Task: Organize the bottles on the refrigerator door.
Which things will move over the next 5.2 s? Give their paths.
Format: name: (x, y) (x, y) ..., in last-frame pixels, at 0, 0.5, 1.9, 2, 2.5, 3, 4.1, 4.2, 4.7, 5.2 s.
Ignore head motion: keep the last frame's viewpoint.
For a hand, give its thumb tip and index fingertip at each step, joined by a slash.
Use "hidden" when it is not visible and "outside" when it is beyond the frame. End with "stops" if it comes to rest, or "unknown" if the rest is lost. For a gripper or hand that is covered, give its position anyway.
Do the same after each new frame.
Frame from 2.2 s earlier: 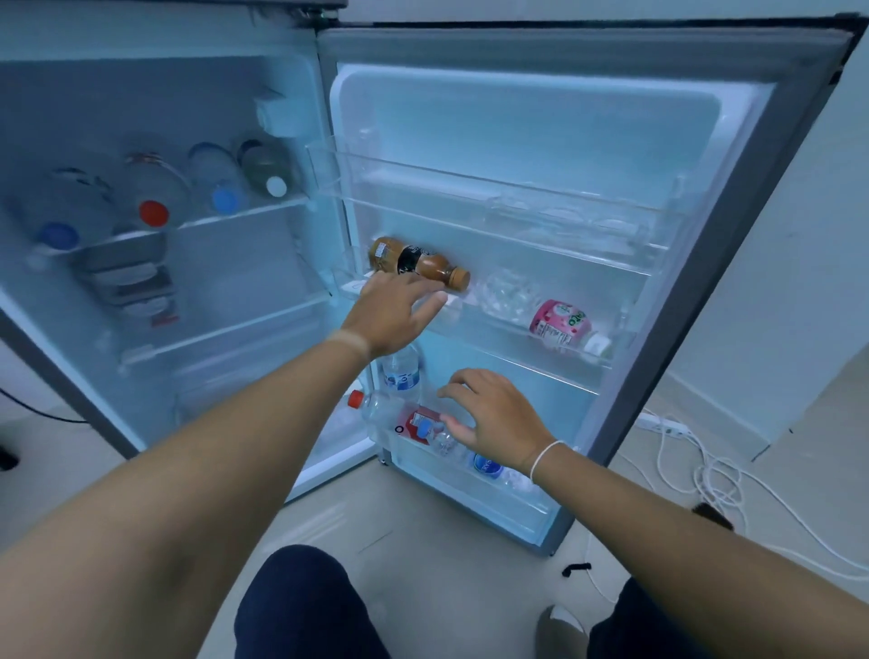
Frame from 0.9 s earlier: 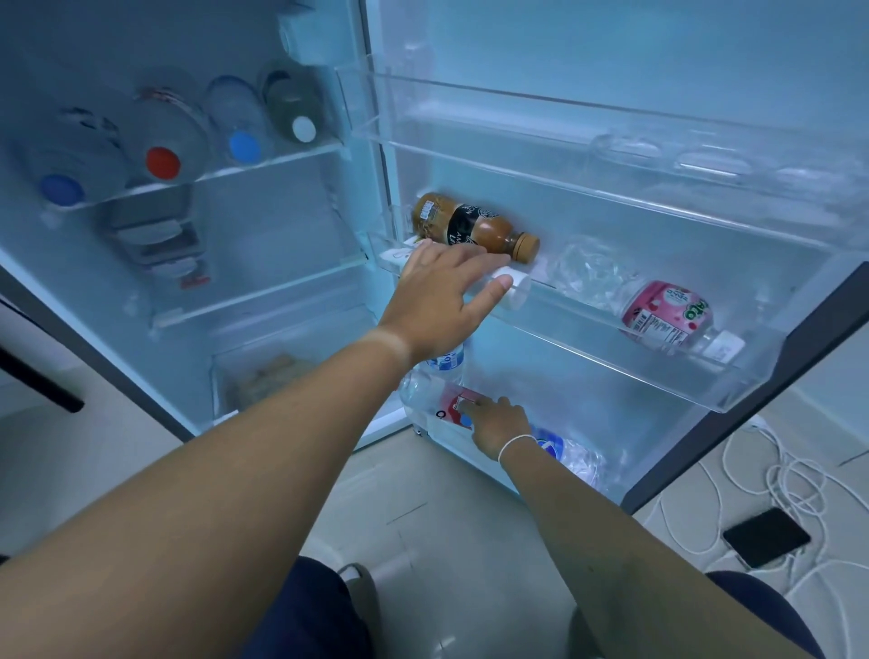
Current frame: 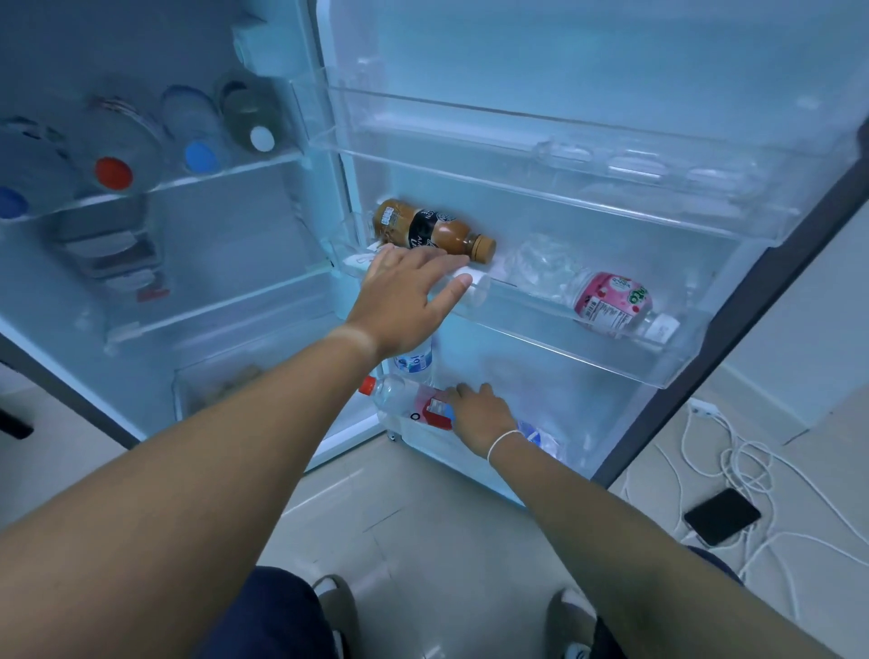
water bottle with light blue cap: (525, 433) (555, 438) (512, 398) (512, 398) (512, 398) (512, 398) (546, 439) (549, 439) (490, 399) (471, 397)
clear bottle with red cap and red label: (415, 402) (415, 402) (442, 406) (438, 405) (460, 395) (432, 383) (447, 376) stops
left hand: (464, 275)/(468, 257) (462, 273)/(466, 257) (388, 250)/(406, 250) stops
right hand: (463, 407)/(451, 386) (558, 390)/(559, 372) (369, 398)/(355, 371) (370, 395)/(357, 373) (398, 374)/(393, 363) (436, 344)/(432, 343) (562, 389)/(561, 381) (567, 395)/(568, 389) (509, 358)/(512, 348) (489, 359)/(484, 352)

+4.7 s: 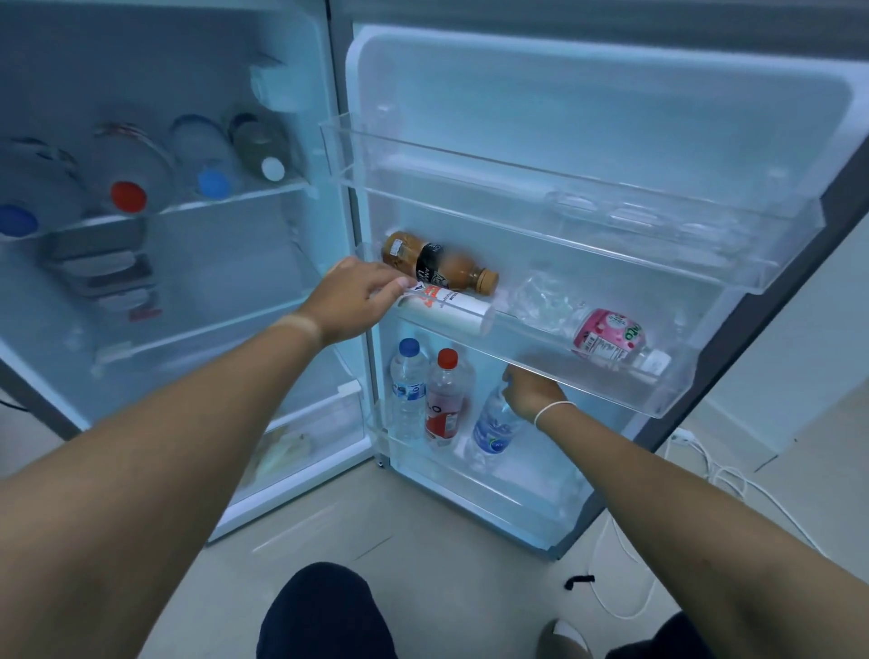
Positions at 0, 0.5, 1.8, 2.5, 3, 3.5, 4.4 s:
water bottle with light blue cap: (496, 424) (476, 423) (476, 412) stops
brown drink bottle with black label: (436, 262) (436, 262) (477, 277) (425, 256) (439, 236) (415, 268) (439, 446)
clear bottle with pink label: (589, 327) (589, 327) (583, 321) (571, 318) (597, 295) (565, 312) (534, 482)
left hand: (402, 278)/(415, 281) (402, 278)/(417, 284) (468, 273)/(499, 257) (480, 275)/(485, 281) (449, 248)/(448, 266) (392, 244)/(374, 259) (434, 404)/(411, 411)
right hand: (509, 384)/(510, 375) (489, 385)/(483, 379) (601, 341)/(621, 298) (576, 339)/(604, 315) (586, 316)/(597, 308) (562, 349)/(588, 293) (546, 498)/(547, 452)

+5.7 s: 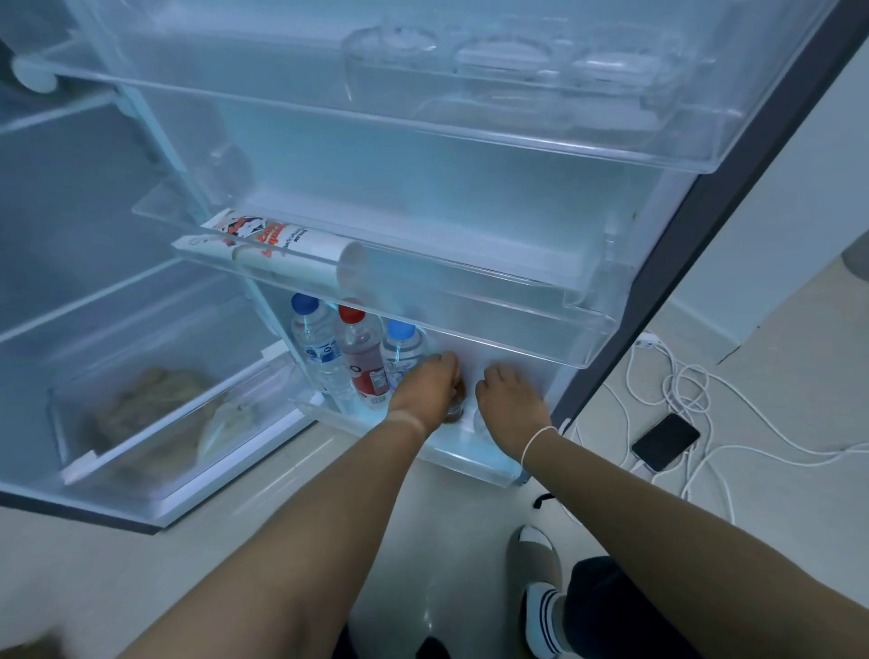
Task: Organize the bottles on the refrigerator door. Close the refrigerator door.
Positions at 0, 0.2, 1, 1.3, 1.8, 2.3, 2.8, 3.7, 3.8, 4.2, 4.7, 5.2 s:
brown drink bottle with black label: (454, 399) (459, 397) (457, 405) (457, 406) (452, 433) (477, 565) (477, 565) (477, 565) (477, 565) (477, 565) hidden hidden
clear bottle with pink label: (482, 414) (480, 407) (482, 409) (480, 412) (498, 437) (565, 644) (565, 644) (565, 644) (565, 644) (565, 644) hidden hidden
lower refrigerator door: (448, 217) (448, 217) (448, 217) (448, 217) (448, 217) (426, 238) (436, 260) (448, 267) (445, 292) (404, 355) (266, 508) outside
left hand: (445, 385)/(448, 378) (451, 386)/(453, 385) (453, 392)/(451, 383) (455, 390)/(455, 380) (436, 402)/(444, 367) (428, 380)/(424, 341) (361, 269)/(347, 255) (320, 278)/(299, 258) (302, 288)/(284, 269) (167, 374)/(172, 326) unknown
right hand: (498, 405)/(493, 396) (511, 440)/(503, 422) (489, 389)/(485, 377) (488, 393)/(481, 376) (487, 440)/(477, 417) (635, 334)/(633, 346) (717, 187)/(747, 156) (696, 208)/(724, 176) (688, 239)/(710, 201) (536, 446)/(605, 347) outside/(358, 549) unknown

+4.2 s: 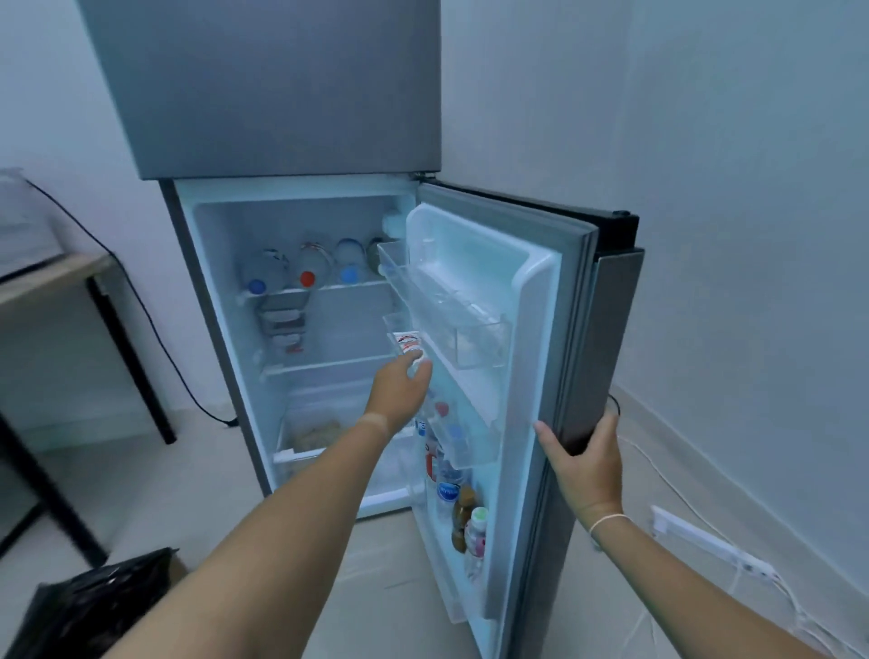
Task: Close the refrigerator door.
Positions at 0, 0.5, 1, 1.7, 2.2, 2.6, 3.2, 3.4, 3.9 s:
lower refrigerator door: (496, 401) (430, 425) (364, 416) (323, 358) (319, 327) (326, 306) (330, 306) (328, 307) (318, 312)
left hand: (428, 362)/(425, 356) (312, 321)/(340, 325) (219, 204)/(240, 236) (168, 208)/(172, 199) (164, 202)/(162, 189) (202, 229)/(172, 191) (204, 233)/(174, 193) (205, 232)/(175, 192) (233, 233)/(209, 197)
right hand: (533, 425)/(577, 409) (432, 462)/(465, 418) (363, 351)/(363, 315) (297, 244)/(296, 210) (279, 248)/(282, 213) (280, 249)/(282, 213) (281, 253)/(281, 214) (274, 241)/(273, 195) (302, 225)/(314, 193)

